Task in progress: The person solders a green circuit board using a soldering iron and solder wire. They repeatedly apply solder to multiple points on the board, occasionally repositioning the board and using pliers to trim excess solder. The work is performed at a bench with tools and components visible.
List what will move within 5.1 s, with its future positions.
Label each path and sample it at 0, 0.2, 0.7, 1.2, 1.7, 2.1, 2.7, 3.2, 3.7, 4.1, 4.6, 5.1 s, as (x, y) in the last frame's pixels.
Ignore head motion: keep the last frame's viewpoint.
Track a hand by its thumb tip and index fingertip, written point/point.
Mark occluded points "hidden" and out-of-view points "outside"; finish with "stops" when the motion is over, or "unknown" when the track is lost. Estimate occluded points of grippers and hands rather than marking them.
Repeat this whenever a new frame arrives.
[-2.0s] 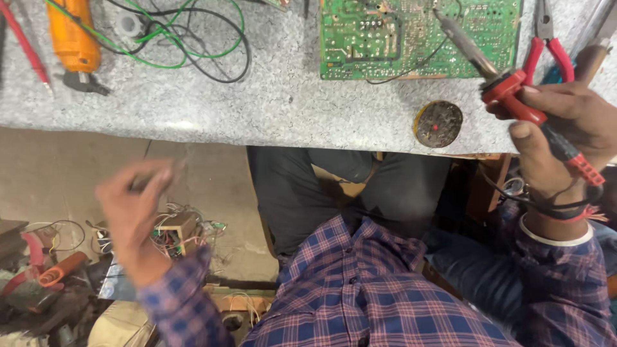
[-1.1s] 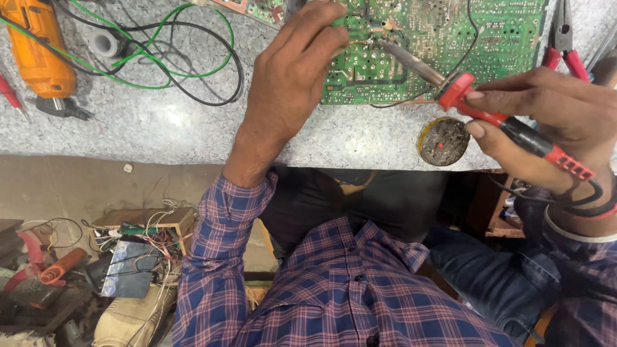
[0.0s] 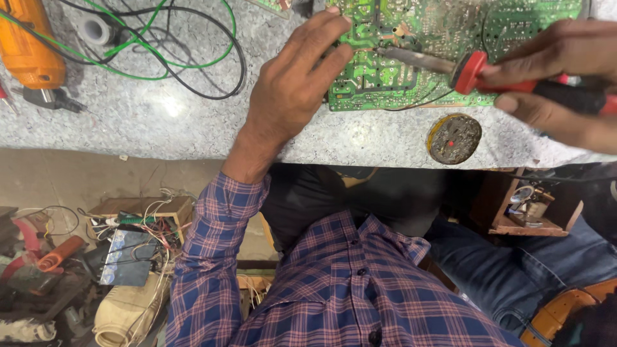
red-handled soldering iron: (474, 74) (457, 104) (453, 117) (457, 109) (457, 108) (445, 117) (436, 119) (441, 104) (599, 118) outside (526, 44) (531, 81)
green circuit board: (448, 43) (449, 51) (445, 71) (445, 71) (445, 71) (445, 71) (445, 71) (445, 71) (445, 71) (445, 71) (465, 34) (453, 46)
small round spool of copper-coloured solder wire: hidden (328, 65) (329, 68) (328, 69) (328, 73) (328, 72) (324, 64) (319, 60) (222, 60) (140, 60) (148, 64) (148, 64)
left hand: (332, 56)/(346, 46) (333, 67)/(346, 60) (360, 68)/(339, 42) (358, 70)/(332, 34) (356, 71)/(333, 35) (355, 70)/(329, 35) (339, 70)/(316, 40) (336, 56)/(322, 38) (48, 226)/(22, 215) (150, 77)/(115, 54) (328, 87)/(325, 70) (378, 46)/(372, 29)
right hand: (502, 106)/(495, 80) (475, 129)/(470, 107) (459, 144)/(461, 129) (469, 138)/(471, 122) (470, 140)/(470, 120) (454, 145)/(453, 127) (445, 144)/(447, 132) (458, 133)/(457, 119) (599, 155)/(614, 126) (578, 103)/outside (480, 65)/(501, 71) (488, 107)/(515, 111)

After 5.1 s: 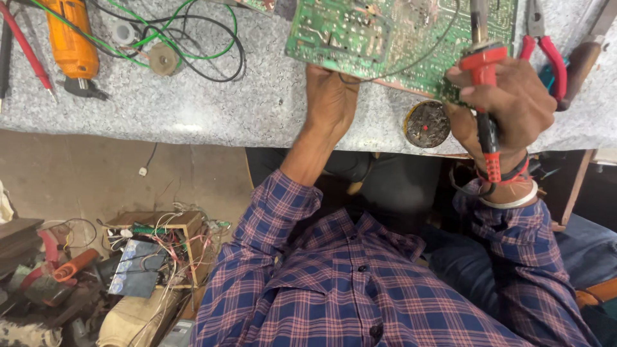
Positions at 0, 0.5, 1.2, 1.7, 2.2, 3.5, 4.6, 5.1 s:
red-handled soldering iron: (483, 62) (472, 102) (449, 110) (551, 161) (470, 156) (473, 161) (478, 155) (459, 148)
green circuit board: (405, 29) (398, 56) (358, 84) (391, 102) (373, 99) (367, 97) (369, 97) (374, 92)
left hand: (360, 49)/(354, 35) (351, 84)/(342, 53) (294, 153)/(301, 120) (354, 162)/(365, 119) (374, 160)/(373, 117) (375, 177)/(376, 124) (376, 170)/(375, 118) (340, 124)/(372, 111)
right hand: (451, 89)/(473, 90) (437, 120)/(462, 130) (441, 153)/(454, 135) (557, 182)/(537, 147) (489, 180)/(493, 163) (495, 190)/(497, 161) (499, 180)/(503, 160) (478, 176)/(488, 155)

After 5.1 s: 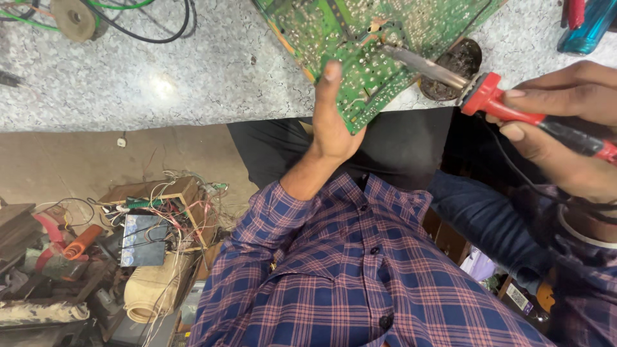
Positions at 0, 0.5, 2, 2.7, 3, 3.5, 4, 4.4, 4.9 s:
red-handled soldering iron: (485, 95) (485, 96) (494, 77) (495, 76) (494, 77) (484, 88) (480, 86) (481, 84) (482, 80)
green circuit board: (376, 31) (374, 30) (379, 30) (378, 34) (379, 33) (374, 33) (372, 30) (373, 31) (392, 32)
left hand: (333, 77)/(371, 53) (324, 71)/(360, 51) (313, 69)/(355, 35) (315, 71)/(360, 42) (319, 70)/(362, 44) (321, 64)/(361, 41) (319, 60)/(359, 33) (311, 69)/(352, 37) (339, 109)/(340, 86)
right hand: (507, 129)/(522, 102) (501, 127)/(516, 105) (513, 102)/(523, 73) (516, 102)/(525, 74) (511, 105)/(522, 82) (494, 115)/(508, 95) (493, 111)/(506, 92) (493, 108)/(508, 90) (530, 99)/(523, 71)

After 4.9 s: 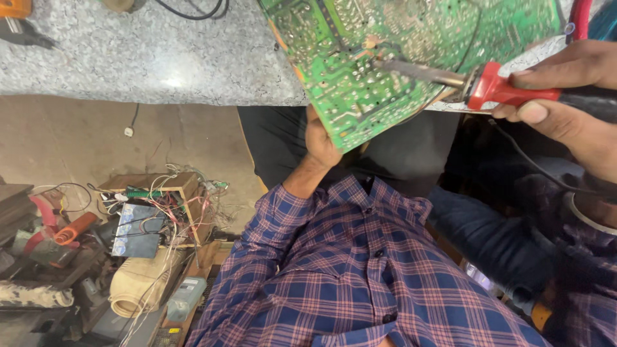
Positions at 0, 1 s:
red-handled soldering iron: (488, 87) (496, 76)
green circuit board: (405, 40) (393, 68)
left hand: (348, 109)/(352, 87) (320, 90)/(334, 70)
right hand: (532, 107)/(526, 81) (532, 83)/(518, 56)

